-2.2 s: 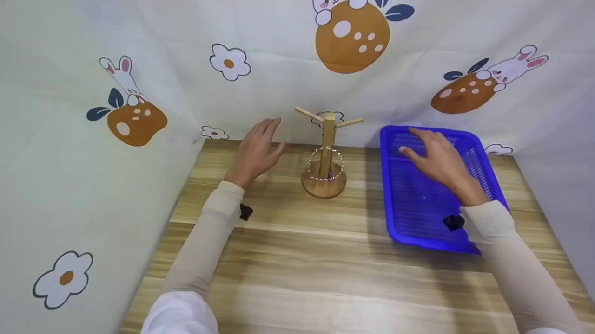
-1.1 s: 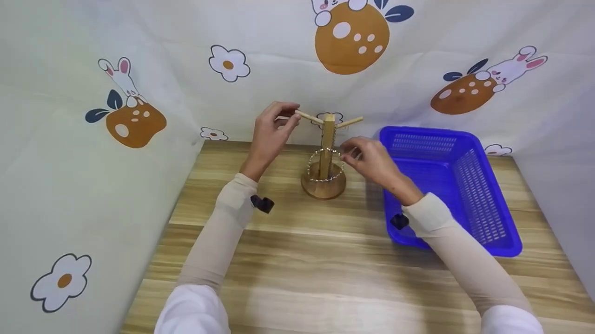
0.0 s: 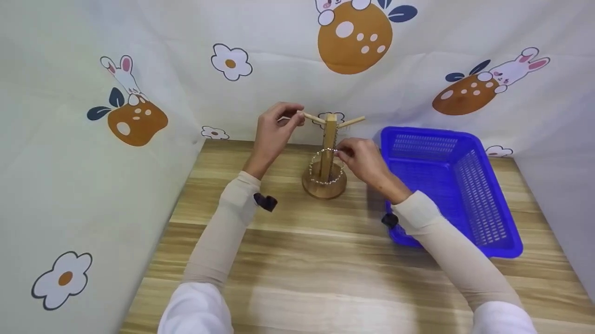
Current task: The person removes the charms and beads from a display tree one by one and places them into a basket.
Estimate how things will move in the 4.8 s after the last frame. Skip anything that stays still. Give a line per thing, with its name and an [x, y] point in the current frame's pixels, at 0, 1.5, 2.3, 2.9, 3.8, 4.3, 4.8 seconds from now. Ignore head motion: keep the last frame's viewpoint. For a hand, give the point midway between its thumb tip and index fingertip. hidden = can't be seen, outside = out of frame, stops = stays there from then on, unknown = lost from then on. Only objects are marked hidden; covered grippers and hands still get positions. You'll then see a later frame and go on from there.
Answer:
white pearl bead necklace: [326, 166] [328, 163] [342, 156] [358, 151] [392, 139] [414, 133] [431, 130]
right hand: [332, 155] [335, 146] [351, 140] [372, 133] [414, 118] [439, 112] [456, 109]

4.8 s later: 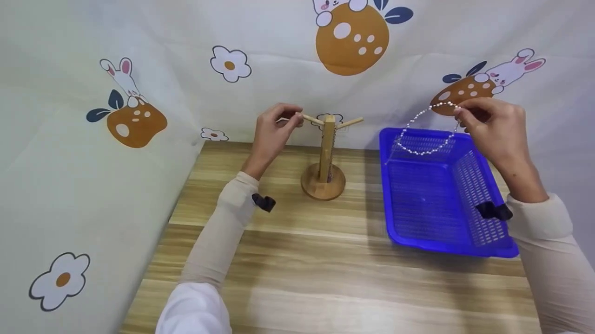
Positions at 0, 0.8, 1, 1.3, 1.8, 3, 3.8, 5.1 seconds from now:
white pearl bead necklace: [429, 130] [435, 134] [432, 139] [422, 147] [410, 158] [417, 173] stops
right hand: [454, 110] [456, 116] [452, 121] [439, 131] [423, 144] [442, 171] [447, 178] [396, 143]

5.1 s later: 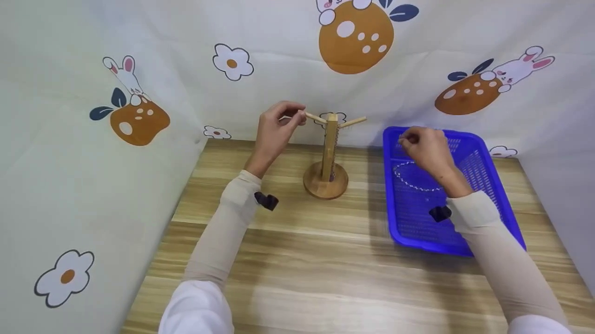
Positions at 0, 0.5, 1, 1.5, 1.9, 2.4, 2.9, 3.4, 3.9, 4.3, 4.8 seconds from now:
silver chain pendant necklace: [335, 153] [335, 153] [335, 153] [335, 153] [335, 153] [335, 153] [335, 153] [336, 153] [339, 153] [345, 150] [353, 146]
right hand: [399, 142] [370, 140] [347, 140] [338, 138] [334, 136] [334, 136] [334, 137] [336, 136] [341, 134] [348, 131] [358, 126]

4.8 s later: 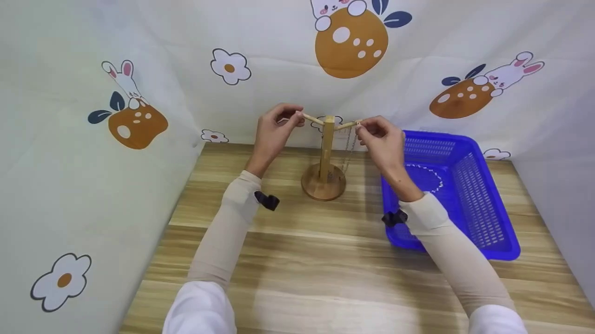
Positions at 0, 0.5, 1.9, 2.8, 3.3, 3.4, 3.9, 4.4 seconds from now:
silver chain pendant necklace: [350, 149] [356, 148] [372, 144] [392, 133] [402, 131] [405, 129] [417, 132] [430, 128]
right hand: [354, 129] [361, 124] [380, 114] [405, 98] [419, 92] [423, 91] [439, 91] [453, 89]

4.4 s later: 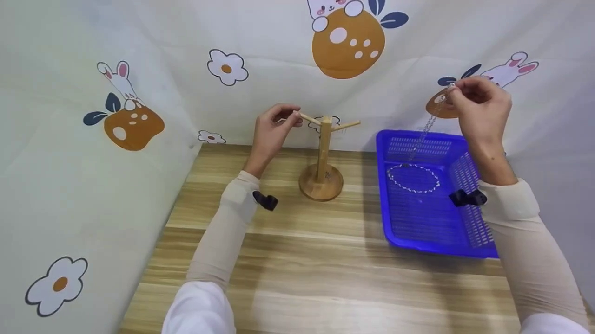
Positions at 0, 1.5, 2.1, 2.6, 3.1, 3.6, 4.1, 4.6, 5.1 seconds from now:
silver chain pendant necklace: [427, 128] [445, 138] [440, 150] [434, 159] [427, 166] [419, 171] [417, 174] stops
right hand: [449, 89] [463, 106] [458, 120] [451, 129] [438, 138] [430, 148] [428, 156] [424, 164] [420, 170]

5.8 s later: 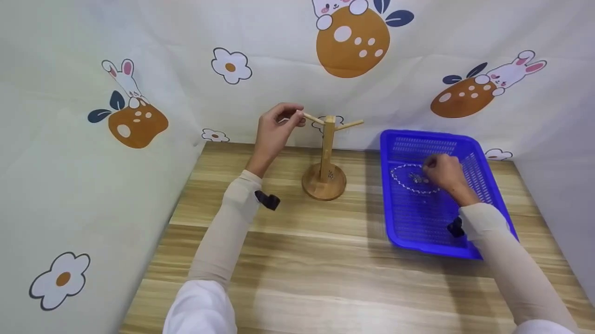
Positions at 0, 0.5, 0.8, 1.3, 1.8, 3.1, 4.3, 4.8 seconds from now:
left hand: [300, 113] [299, 113] [299, 113] [296, 112] [296, 113] [315, 102] [322, 110] [308, 128]
right hand: [424, 169] [408, 150] [390, 137] [362, 118] [355, 124] [340, 146] [332, 148] [342, 155]

